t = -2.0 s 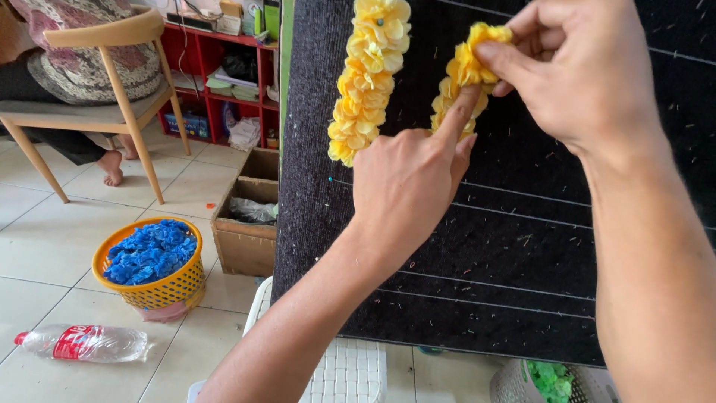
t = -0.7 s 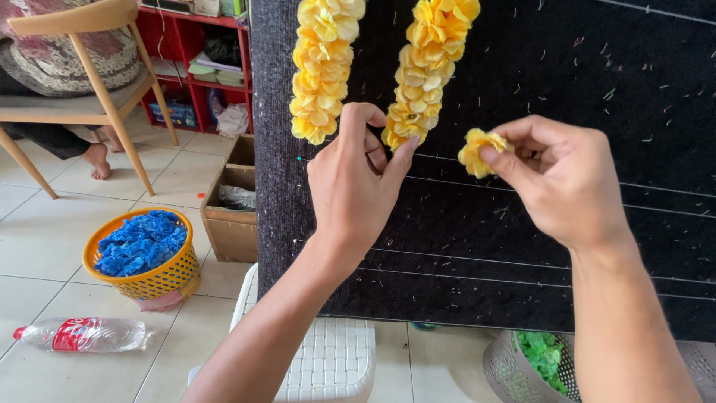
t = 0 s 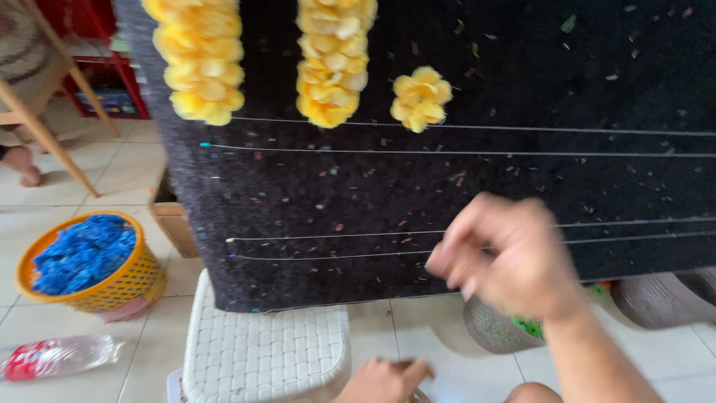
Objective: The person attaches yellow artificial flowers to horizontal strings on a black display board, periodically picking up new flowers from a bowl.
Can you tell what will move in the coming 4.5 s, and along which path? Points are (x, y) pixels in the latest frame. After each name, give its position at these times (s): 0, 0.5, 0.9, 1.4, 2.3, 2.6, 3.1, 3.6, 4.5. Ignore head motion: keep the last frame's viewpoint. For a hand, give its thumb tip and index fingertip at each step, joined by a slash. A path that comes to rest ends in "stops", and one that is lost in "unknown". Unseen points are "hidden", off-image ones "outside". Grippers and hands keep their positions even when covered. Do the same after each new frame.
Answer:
handful of yellow flowers: hidden hidden outside outside (395, 401) (376, 299) (407, 125) (367, 213) (357, 232)
yellow artificial flower: hidden hidden hidden hidden (439, 334) (434, 135) (440, 139) (400, 114) (395, 97)
left hand: (426, 399)/(426, 380) outside outside outside (405, 389)/(398, 389) (388, 281)/(394, 292) (395, 155)/(390, 114) (378, 211)/(370, 210) (377, 215)/(392, 203)
right hand: (430, 259)/(449, 257) outside outside outside (442, 334)/(435, 329) (432, 146)/(438, 131) (443, 141)/(449, 126) (395, 124)/(401, 114) (388, 100)/(402, 102)

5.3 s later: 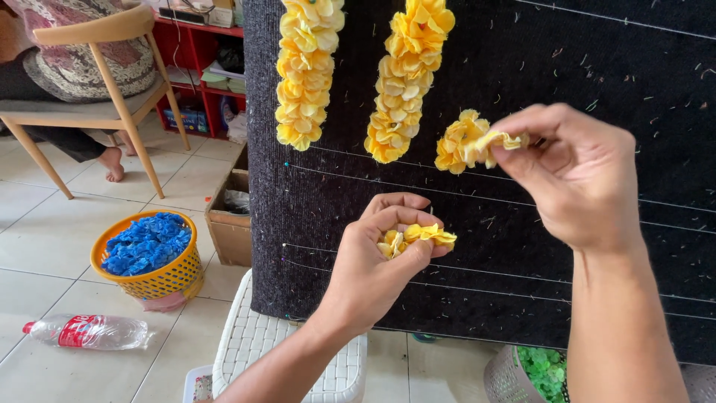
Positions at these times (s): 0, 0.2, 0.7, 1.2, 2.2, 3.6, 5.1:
handful of yellow flowers: (414, 240) (417, 234) (395, 234) (425, 231) (440, 211) hidden hidden
yellow artificial flower: (493, 143) (477, 129) (470, 123) (470, 123) (470, 123) (470, 123) hidden
yellow artificial flower: hidden hidden (460, 195) (477, 105) (477, 105) (477, 105) hidden
yellow artificial flower: hidden hidden hidden hidden hidden outside (512, 62)
left hand: (436, 245)/(441, 228) (433, 235)/(439, 218) (436, 220)/(433, 221) (441, 240)/(431, 205) (441, 214)/(432, 211) (466, 214)/(475, 217) (451, 149)/(493, 84)
right hand: (488, 151)/(491, 135) (471, 130)/(473, 122) (452, 207)/(456, 204) (461, 158)/(501, 154) (459, 171)/(474, 166) outside (510, 60)/(505, 55)

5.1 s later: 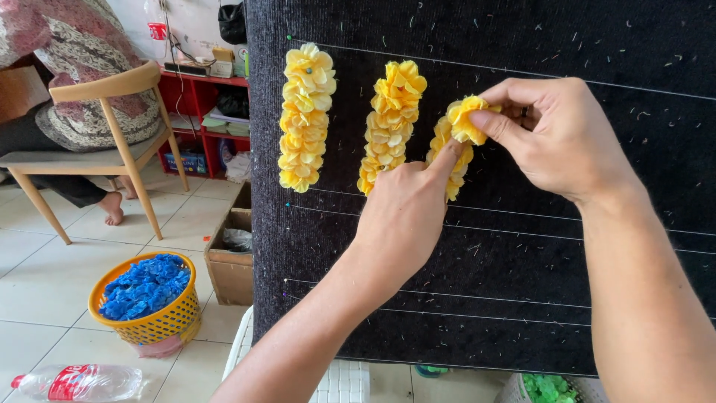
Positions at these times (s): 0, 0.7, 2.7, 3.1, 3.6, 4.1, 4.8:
yellow artificial flower: (468, 119) (448, 110) hidden hidden hidden hidden hidden
left hand: (428, 189)/(458, 133) (439, 192)/(434, 170) outside outside outside outside outside
right hand: (467, 116)/(464, 111) (478, 158)/(483, 144) outside outside outside outside outside

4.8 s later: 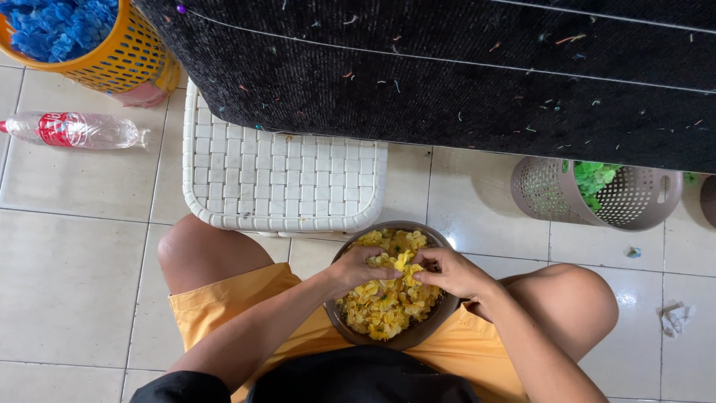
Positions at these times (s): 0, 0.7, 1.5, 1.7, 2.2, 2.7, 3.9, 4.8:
handful of yellow flowers: (394, 264) (435, 278) outside outside outside hidden hidden hidden
left hand: (396, 271)/(382, 254) (423, 285)/(434, 273) outside/(684, 9) outside outside unknown
right hand: (413, 277)/(413, 272) (478, 230)/(466, 231) unknown

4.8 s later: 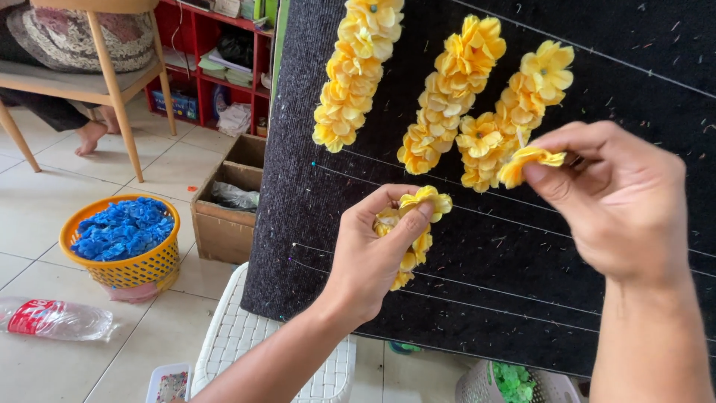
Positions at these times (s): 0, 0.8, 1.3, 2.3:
handful of yellow flowers: (409, 229) (416, 250) (432, 250) (435, 242)
yellow artificial flower: (528, 163) (477, 122) hidden hidden
yellow artificial flower: hidden (456, 217) (481, 105) hidden
left hand: (432, 210)/(430, 204) (444, 211)/(443, 224) (454, 228)/(447, 206) (465, 237)/(453, 194)
right hand: (517, 172)/(527, 151) (455, 214)/(454, 213) (471, 110)/(485, 115) (480, 80)/(489, 83)

